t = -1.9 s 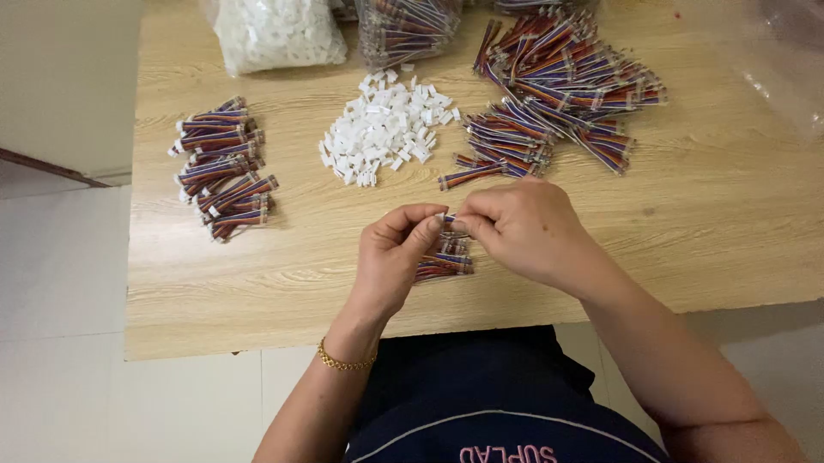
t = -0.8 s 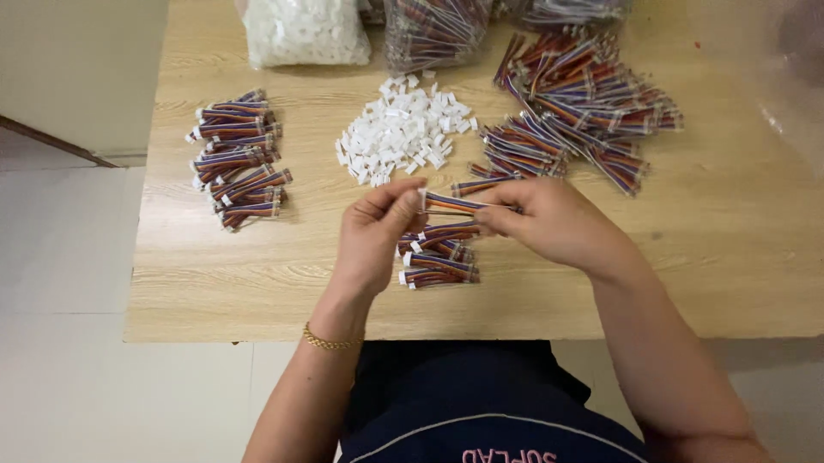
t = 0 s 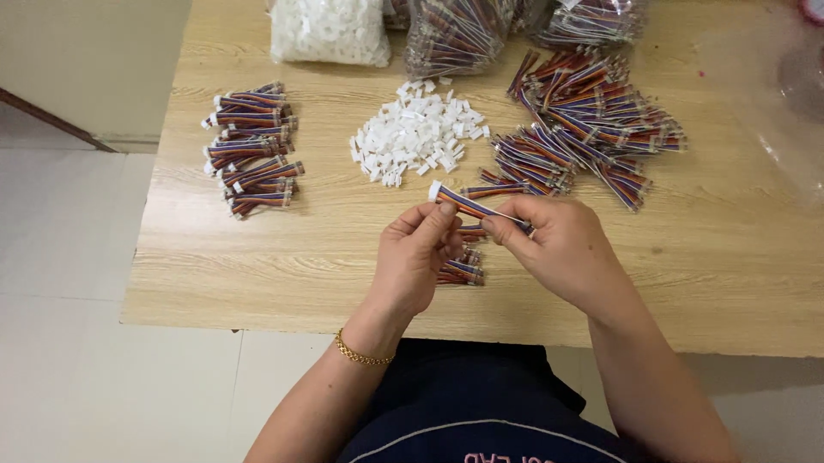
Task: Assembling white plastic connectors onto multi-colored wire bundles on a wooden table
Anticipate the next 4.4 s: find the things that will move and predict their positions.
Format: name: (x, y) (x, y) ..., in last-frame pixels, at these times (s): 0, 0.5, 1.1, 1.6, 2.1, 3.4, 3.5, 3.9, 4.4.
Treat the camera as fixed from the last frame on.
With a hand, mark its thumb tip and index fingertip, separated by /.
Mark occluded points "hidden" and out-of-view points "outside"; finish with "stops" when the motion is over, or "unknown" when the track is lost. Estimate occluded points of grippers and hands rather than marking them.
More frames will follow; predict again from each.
multi-colored wire bundle with white connector: (479, 210) (484, 207) (486, 208) (489, 215) (482, 226) stops
left hand: (449, 205)/(452, 213) (454, 207)/(456, 218) (446, 208)/(454, 212) (435, 207)/(440, 198) (452, 217)/(460, 210) (457, 217)/(466, 212) (455, 217)/(464, 212) (452, 216)/(463, 211) (462, 221)/(467, 212)
right hand: (490, 224)/(492, 234) (472, 206)/(468, 197) (478, 212)/(479, 219) (469, 222)/(471, 228) (473, 238)/(481, 248) (482, 232)/(494, 247) stops

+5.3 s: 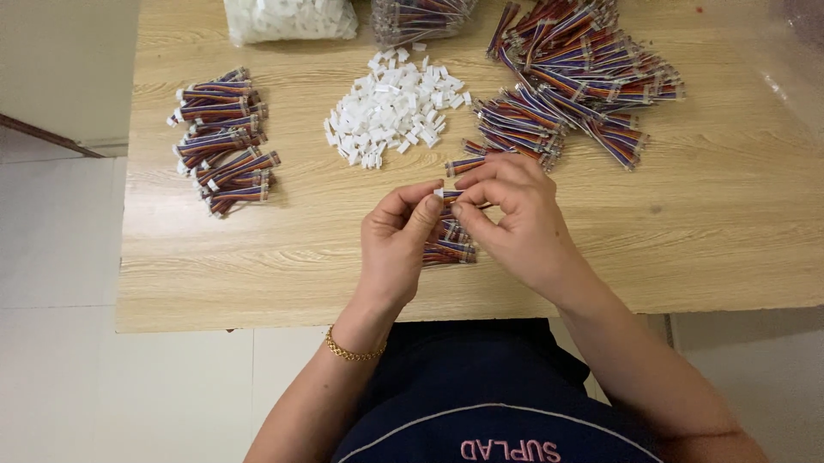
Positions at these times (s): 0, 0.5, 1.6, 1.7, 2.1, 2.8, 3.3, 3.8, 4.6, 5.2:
multi-colored wire bundle with white connector: (463, 197) (455, 197) (439, 208) stops
multi-colored wire bundle: (475, 163) (475, 163) (469, 168) (465, 161) (477, 168) (455, 222) (451, 200) (461, 203) (467, 199) (461, 211)
left hand: (436, 197)/(438, 185) (429, 202)/(431, 190) (417, 191)/(418, 176) (422, 183)/(417, 165) (477, 178)/(476, 168) (457, 217)/(466, 225) (445, 185)/(451, 189) (468, 217)/(476, 219) (444, 214)/(451, 218) (446, 225)/(451, 227)
right hand: (458, 207)/(461, 211) (445, 203)/(449, 210) (461, 178)/(464, 171) (455, 171)/(461, 163) (470, 151)/(497, 129) (479, 188)/(470, 170) (480, 178)/(474, 155) (477, 191)/(462, 171) (507, 176)/(488, 142) (472, 212)/(482, 211)

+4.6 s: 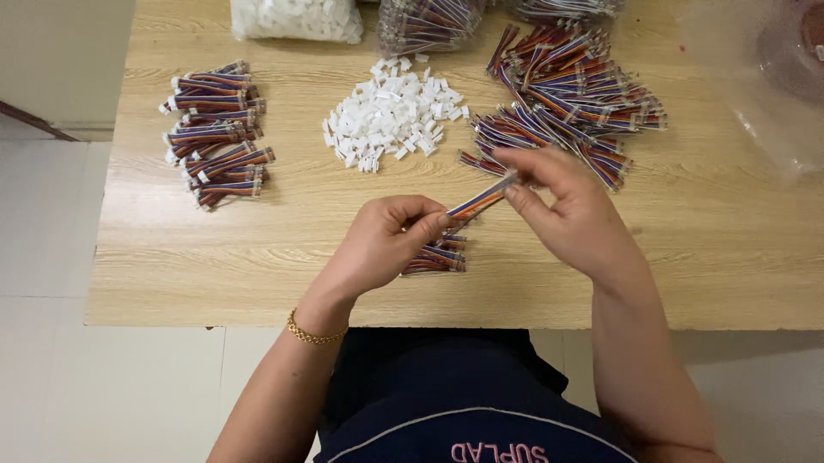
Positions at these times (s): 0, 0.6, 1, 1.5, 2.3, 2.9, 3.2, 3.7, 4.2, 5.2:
left hand: (445, 220)/(451, 225) (446, 231)/(450, 234) (449, 215)/(455, 214) (460, 201)/(459, 196) (448, 201)/(447, 198) (448, 200)/(450, 192) (454, 203)/(457, 194) (442, 204)/(446, 206) (405, 168)/(399, 155) (422, 193)/(429, 175)
right hand: (509, 187)/(494, 153) (471, 220)/(480, 219) (460, 210)/(464, 219) (462, 199)/(461, 207) (449, 200)/(451, 212) (460, 196)/(461, 206) (463, 203)/(466, 212) (454, 211)/(453, 217) (459, 206)/(457, 212) (452, 199)/(455, 210)

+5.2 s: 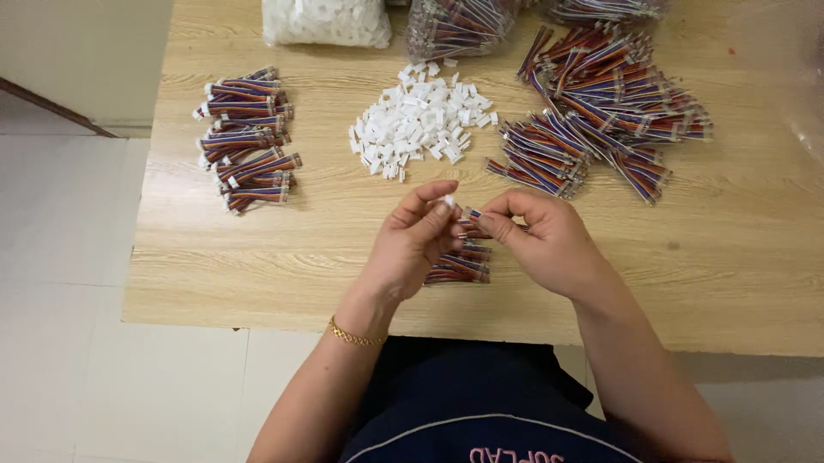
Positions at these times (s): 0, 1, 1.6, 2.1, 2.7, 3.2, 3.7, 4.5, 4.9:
multi-colored wire bundle: (487, 220) (506, 251) (500, 244) (496, 243) (498, 242) (496, 237) (497, 239) (487, 228) (484, 216)
small white plastic connector: (449, 202) (451, 224) (465, 235) (462, 235) (464, 237) (468, 236) (467, 234) (464, 224) (463, 211)
left hand: (446, 207)/(453, 188) (443, 223)/(457, 218) (455, 228)/(469, 220) (451, 230)/(466, 219) (461, 236)/(472, 222) (462, 234)/(470, 221) (463, 233)/(468, 218) (457, 223)/(461, 208) (460, 211)/(461, 196)
right hand: (478, 217)/(480, 227) (491, 248)/(494, 257) (490, 242)/(496, 254) (482, 243)/(484, 255) (485, 239)/(489, 252) (486, 243)/(495, 253) (490, 240)/(494, 253) (484, 224)/(490, 235) (485, 212)/(486, 224)

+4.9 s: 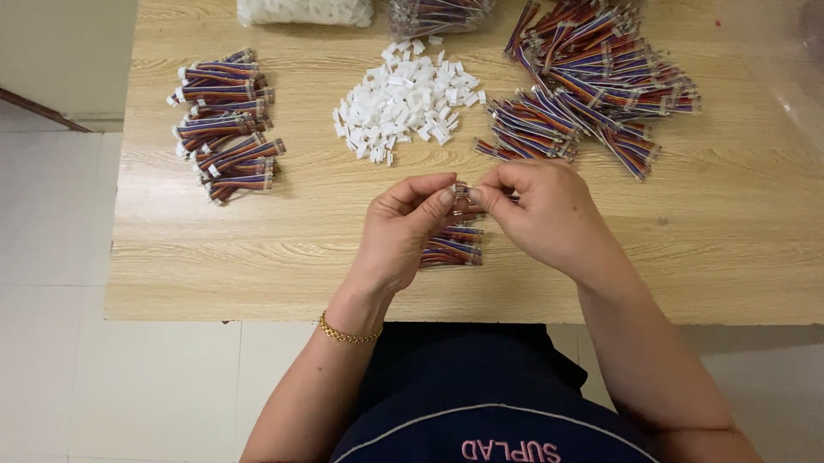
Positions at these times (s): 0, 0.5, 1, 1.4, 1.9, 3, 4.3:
multi-colored wire bundle: (476, 195) (473, 190) (476, 193) (475, 194) (477, 196) (482, 198) (489, 149)
small white plastic connector: (455, 192) (454, 186) (457, 189) (456, 189) (454, 194) (462, 194) (468, 144)
left hand: (452, 191)/(453, 177) (448, 184)/(453, 171) (454, 185)/(456, 172) (451, 191)/(454, 176) (452, 198)/(452, 181) (467, 201)/(468, 187) (465, 146)/(470, 136)
right hand: (477, 191)/(479, 204) (472, 187)/(481, 199) (474, 187)/(484, 202) (477, 189)/(486, 199) (482, 190)/(489, 202) (485, 196)/(489, 200) (493, 150)/(503, 159)

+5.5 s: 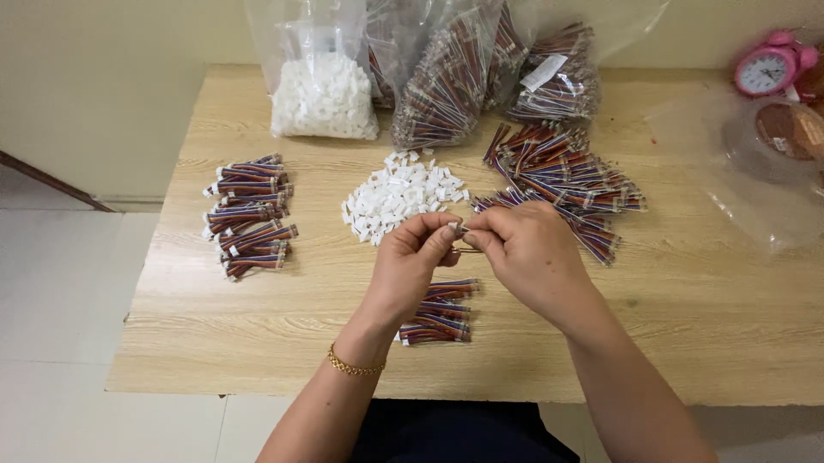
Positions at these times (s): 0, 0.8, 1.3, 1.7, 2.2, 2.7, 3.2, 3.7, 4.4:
multi-colored wire bundle: (467, 233) (467, 225) (462, 223) (463, 221) (462, 211) (462, 215) (456, 223) (473, 213) (468, 212)
small white plastic connector: (455, 228) (455, 221) (450, 219) (452, 217) (449, 207) (451, 211) (450, 208) (449, 204) (445, 201)
left hand: (454, 229)/(458, 222) (454, 223)/(457, 214) (448, 220)/(451, 211) (448, 221)/(451, 212) (445, 208)/(450, 201) (448, 214)/(451, 206) (444, 225)/(447, 217) (431, 202)/(438, 207) (445, 213)/(449, 216)
right hand: (475, 232)/(471, 231) (473, 226)/(480, 229) (465, 224)/(474, 229) (467, 220)/(473, 226) (467, 214)/(468, 223) (466, 214)/(466, 226) (450, 219)/(464, 236) (470, 219)/(469, 230) (461, 213)/(463, 220)

